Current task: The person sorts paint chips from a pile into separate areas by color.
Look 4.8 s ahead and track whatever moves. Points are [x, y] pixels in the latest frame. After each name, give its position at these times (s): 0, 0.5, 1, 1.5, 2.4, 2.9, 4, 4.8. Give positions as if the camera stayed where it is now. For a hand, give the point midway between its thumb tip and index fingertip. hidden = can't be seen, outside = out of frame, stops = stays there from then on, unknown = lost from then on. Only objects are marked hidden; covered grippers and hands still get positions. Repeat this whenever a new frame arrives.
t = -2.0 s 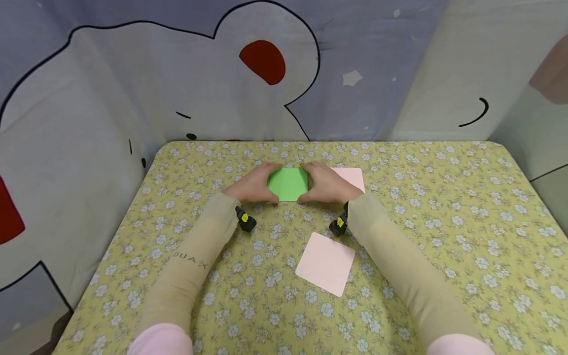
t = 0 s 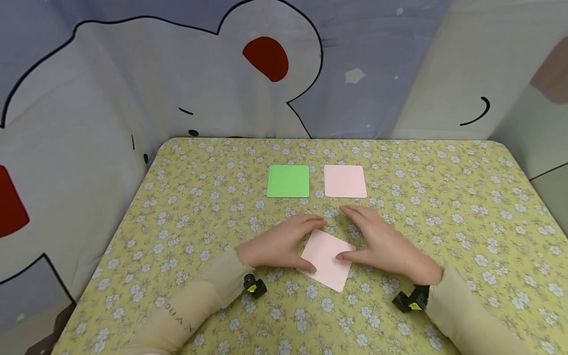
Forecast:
pink square paint chip: [326, 260] [326, 260] [324, 259] [323, 259] [326, 246] [333, 230] [347, 169] [345, 182]
left hand: [319, 243] [319, 248] [317, 253] [318, 252] [316, 245] [320, 226] [335, 169] [338, 179]
right hand: [335, 229] [336, 243] [331, 251] [329, 255] [334, 244] [345, 231] [355, 169] [349, 181]

